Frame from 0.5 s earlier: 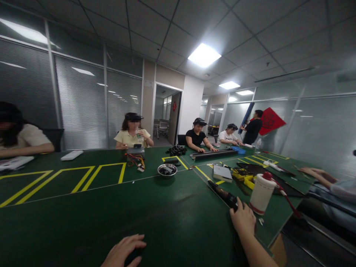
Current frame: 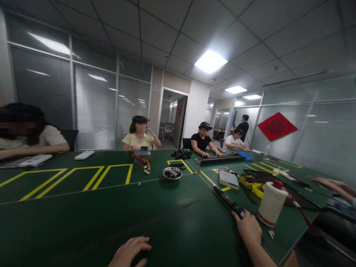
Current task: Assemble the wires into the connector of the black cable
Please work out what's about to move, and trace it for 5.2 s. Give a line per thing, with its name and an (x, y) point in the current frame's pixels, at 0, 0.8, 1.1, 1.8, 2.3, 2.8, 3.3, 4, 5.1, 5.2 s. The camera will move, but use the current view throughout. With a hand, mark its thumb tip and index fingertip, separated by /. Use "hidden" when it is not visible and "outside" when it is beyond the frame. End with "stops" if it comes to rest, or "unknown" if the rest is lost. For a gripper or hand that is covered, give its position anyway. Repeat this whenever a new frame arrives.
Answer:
black electric screwdriver with cable: (231, 205) (115, 247) (115, 243) (123, 239) (120, 241) (117, 237) (115, 244) (112, 245) (116, 245) (116, 244)
right hand: (236, 211)/(245, 211) (135, 246)/(136, 226) (137, 249)/(140, 225) (160, 245)/(164, 239) (159, 234)/(159, 237) (157, 236)/(159, 236) (162, 223)/(164, 226) (157, 235)/(158, 236) (157, 230)/(159, 234) (157, 230)/(160, 233)

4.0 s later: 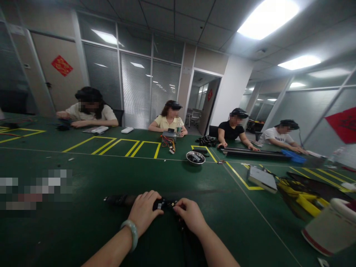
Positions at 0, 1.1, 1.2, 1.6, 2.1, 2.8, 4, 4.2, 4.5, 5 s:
left hand: (161, 209)/(161, 200) (171, 208)/(174, 204) (170, 207)/(174, 204) stops

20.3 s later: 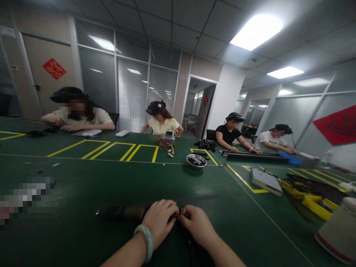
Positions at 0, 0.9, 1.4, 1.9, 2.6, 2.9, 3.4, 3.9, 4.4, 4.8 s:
left hand: (172, 218)/(178, 216) (173, 217)/(177, 216) (171, 218)/(177, 216) (170, 217)/(177, 208) (170, 218)/(177, 216) (170, 218)/(176, 213) (171, 219)/(176, 215) (171, 218)/(176, 213) stops

